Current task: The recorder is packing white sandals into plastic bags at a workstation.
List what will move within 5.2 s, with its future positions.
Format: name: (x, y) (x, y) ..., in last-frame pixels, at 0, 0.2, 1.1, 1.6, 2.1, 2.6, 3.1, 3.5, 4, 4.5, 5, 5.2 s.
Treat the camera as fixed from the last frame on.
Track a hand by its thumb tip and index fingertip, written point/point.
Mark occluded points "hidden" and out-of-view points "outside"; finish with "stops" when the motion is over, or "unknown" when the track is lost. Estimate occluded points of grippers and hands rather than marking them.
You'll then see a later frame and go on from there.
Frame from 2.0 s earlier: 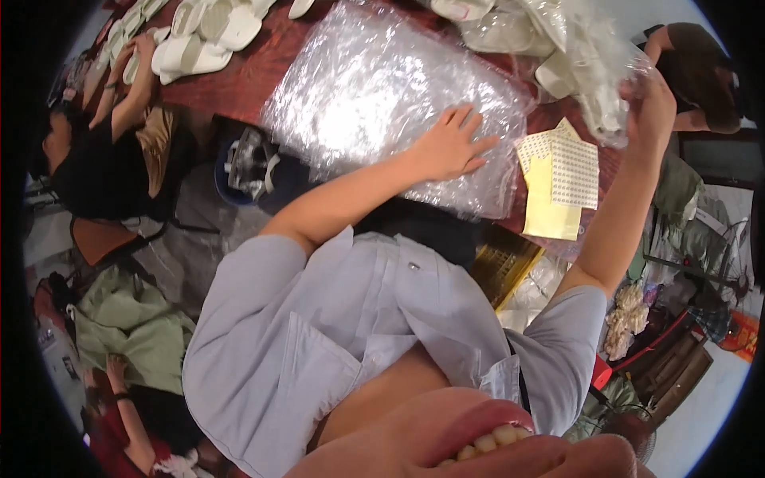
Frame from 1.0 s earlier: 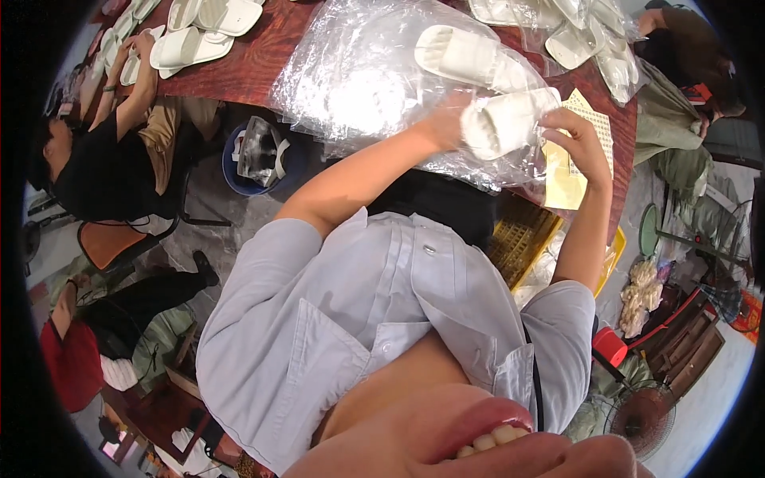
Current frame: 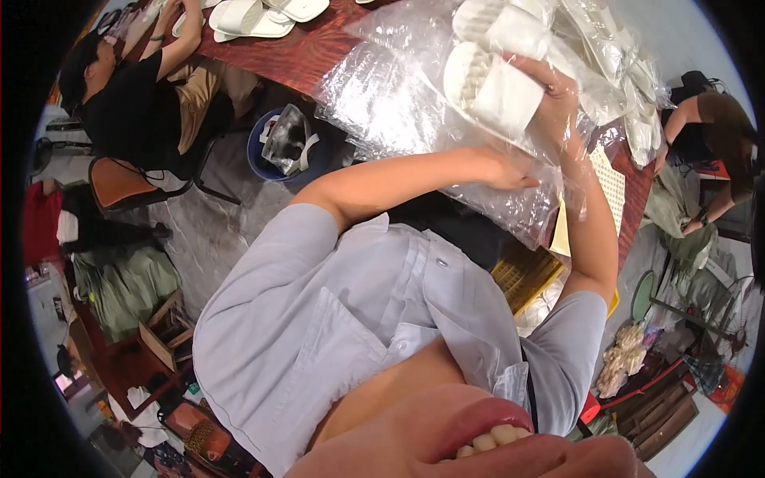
pair of white sandals: (502, 66) (504, 74) (494, 129) (546, 102) (533, 193) (523, 198) (534, 162) (546, 183) (530, 172) (525, 156) stops
clear plastic bag: (508, 108) (504, 129) (446, 153) (460, 154) (457, 153) (445, 149) (453, 140) (451, 145) (450, 137) (424, 120) (418, 121) (414, 118)
left hand: (523, 187)/(528, 168) (523, 218)/(541, 194) (351, 38)/(345, 14) (408, 63)/(426, 35) (401, 100)/(434, 72) (406, 44)/(388, 28) (415, 28)/outside (425, 85)/(401, 25) (433, 91)/(448, 42) (390, 50)/(407, 16) (496, 113)/(521, 74) (478, 123)/(486, 88)
right hand: (504, 79)/(495, 58) (511, 95)/(493, 75) (499, 142)/(481, 125) (550, 115)/(550, 93) (541, 202)/(522, 190) (528, 211)/(514, 195) (540, 177)/(528, 157) (550, 199)/(546, 178) (539, 184)/(528, 166) (540, 166)/(524, 146) (542, 169)/(525, 145) (544, 171)/(530, 147)

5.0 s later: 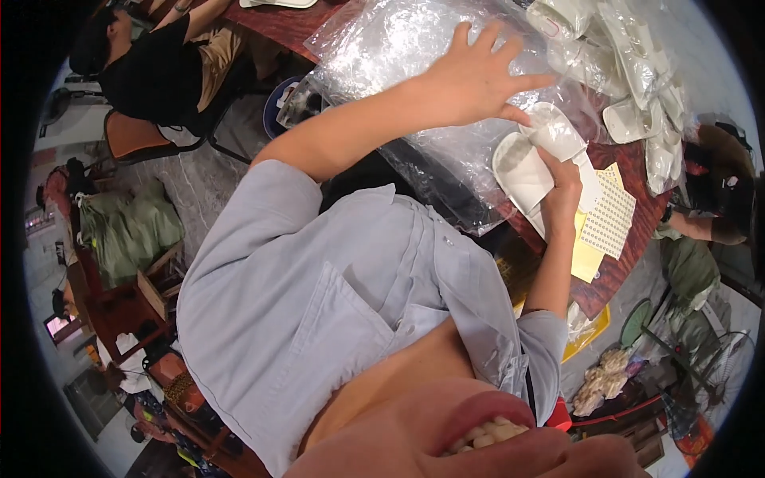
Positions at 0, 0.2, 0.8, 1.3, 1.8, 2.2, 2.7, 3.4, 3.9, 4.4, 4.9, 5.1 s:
pair of white sandals: (540, 161) (542, 164) (492, 143) (524, 78) (514, 84) (507, 77) stops
clear plastic bag: (436, 108) (435, 103) (424, 91) (438, 102) (439, 126) (433, 131) (437, 129) (439, 111) (448, 111) (437, 84) (411, 66) (411, 66)
left hand: (516, 113)/(548, 79) (498, 120)/(513, 87) (506, 114)/(511, 81) (501, 97)/(507, 63) (438, 11)/outside (330, 64)/(327, 43) (347, 83)/(346, 66) (398, 55)/(400, 43) (447, 33)/(448, 35) outside (483, 123)/(500, 94) (476, 151)/(497, 126)
right hand: (554, 177)/(541, 150) (556, 180)/(546, 154) (539, 163)/(540, 131) (520, 83)/(533, 56) (530, 104)/(540, 82) (471, 206)/(474, 180) (487, 183)/(507, 157) (500, 155)/(513, 139) (512, 150)/(518, 129) (531, 127)/(539, 105) (574, 133)/(573, 128) (562, 114)/(559, 101)

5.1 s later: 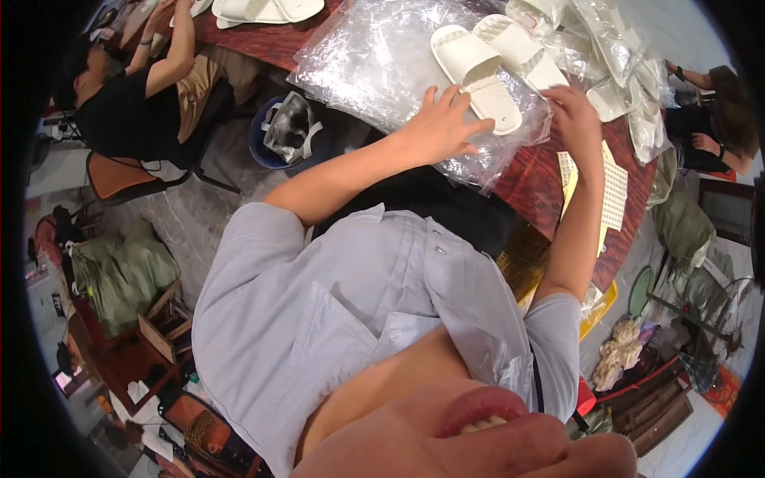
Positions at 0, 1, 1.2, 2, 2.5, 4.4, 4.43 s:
pair of white sandals: (500, 72) (360, 127) (448, 75) (503, 86) (503, 86) hidden hidden
left hand: (475, 151)/(494, 125) (480, 156)/(491, 129) (479, 154)/(492, 126) (463, 162)/(476, 132) (446, 165)/(467, 134) (458, 93)/(463, 64) (452, 94)/(455, 65)
right hand: (552, 106)/(548, 94) (393, 135)/(389, 127) (467, 81)/(460, 70) (572, 145)/(571, 134) (546, 149)/(549, 144) (382, 81)/(353, 49) (398, 102)/(373, 67)

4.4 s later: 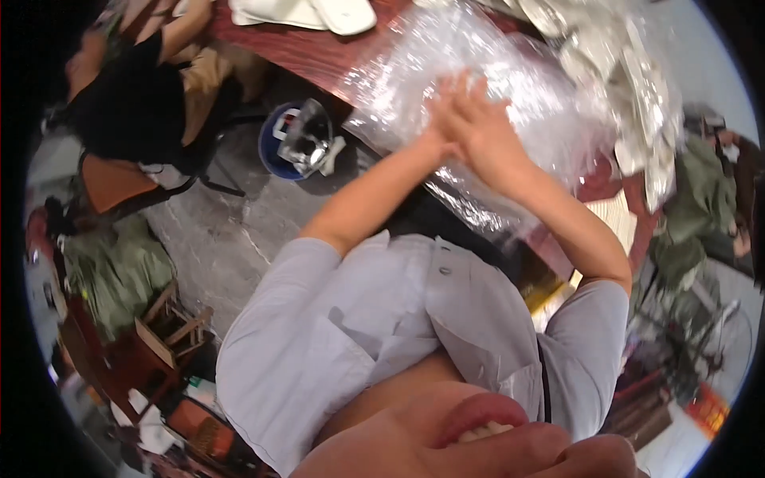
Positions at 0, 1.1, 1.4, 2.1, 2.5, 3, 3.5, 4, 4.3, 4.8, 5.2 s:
pair of white sandals: hidden hidden hidden (658, 95) (650, 67) (633, 70) (567, 144) (506, 125) (505, 117) (514, 123) (519, 120)
clear plastic bag: hidden hidden hidden (661, 94) (655, 64) (642, 67) (591, 159) (521, 135) (519, 126) (529, 136) (532, 135)
left hand: (495, 132)/(504, 103) (408, 64)/(405, 33) (424, 70)/(425, 41) (540, 157)/(553, 134) (543, 157)/(553, 131) (547, 159)/(555, 133) (536, 146)/(545, 126) (535, 139)/(540, 123) (540, 133)/(544, 118) (535, 130)/(538, 114) (518, 134)/(529, 116)
right hand: (451, 143)/(432, 103) (539, 174)/(560, 140) (529, 178)/(552, 137) (550, 178)/(561, 155) (617, 63)/(650, 55) (693, 103)/(687, 93) (690, 166)/(674, 140) (590, 101)/(580, 99) (596, 113)/(589, 109) (539, 180)/(550, 149) (530, 170)/(551, 133)

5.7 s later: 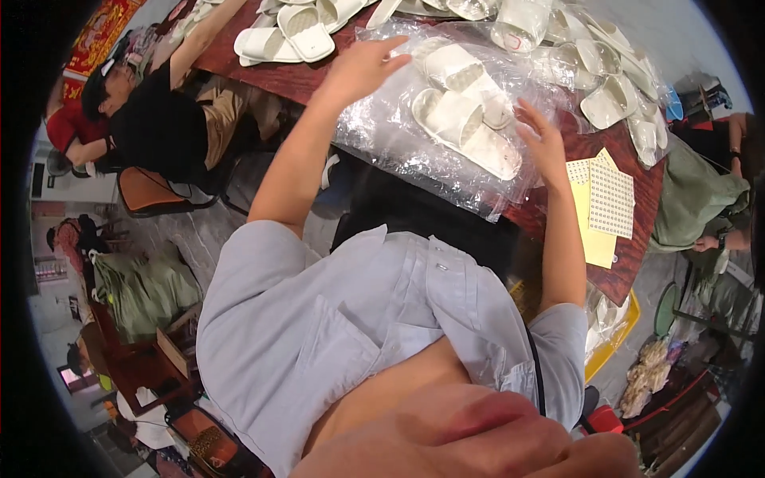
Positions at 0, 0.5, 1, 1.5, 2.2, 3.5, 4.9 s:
pair of white sandals: (464, 105) (464, 105) (455, 108) (475, 118) (505, 133) (435, 75) (487, 125)
clear plastic bag: (460, 110) (460, 117) (449, 115) (441, 118) (430, 117) (429, 110) (429, 110)
left hand: (408, 64)/(404, 43) (422, 82)/(411, 59) (414, 84)/(412, 67) (375, 74)/(381, 64) (467, 117)/(468, 84) (469, 115)/(462, 79) (497, 123)/(510, 88)
right hand: (514, 131)/(522, 98) (515, 155)/(501, 145) (460, 122)/(455, 108) (483, 120)/(475, 113) (512, 149)/(502, 135) (444, 78)/(441, 71) (536, 164)/(539, 160)

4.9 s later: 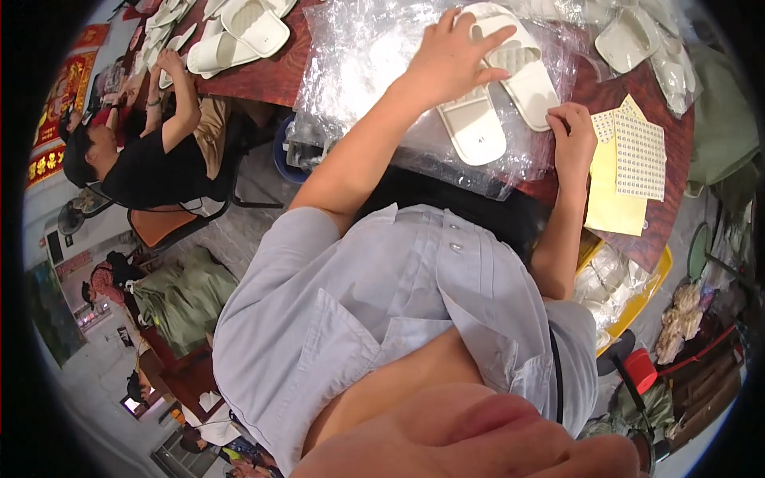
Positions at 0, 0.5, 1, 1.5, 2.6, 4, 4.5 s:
pair of white sandals: (490, 86) (486, 82) (484, 84) (487, 85) (492, 83) (548, 37) outside
left hand: (502, 78)/(511, 36) (496, 73)/(503, 36) (491, 81)/(499, 41) (499, 82)/(508, 42) (503, 82)/(511, 41) (524, 101)/(528, 65) (522, 104)/(528, 70)
right hand: (554, 119)/(557, 114) (551, 118)/(556, 114) (546, 123)/(548, 118) (552, 127)/(556, 122) (554, 122)/(558, 117) (559, 43)/(561, 34) outside

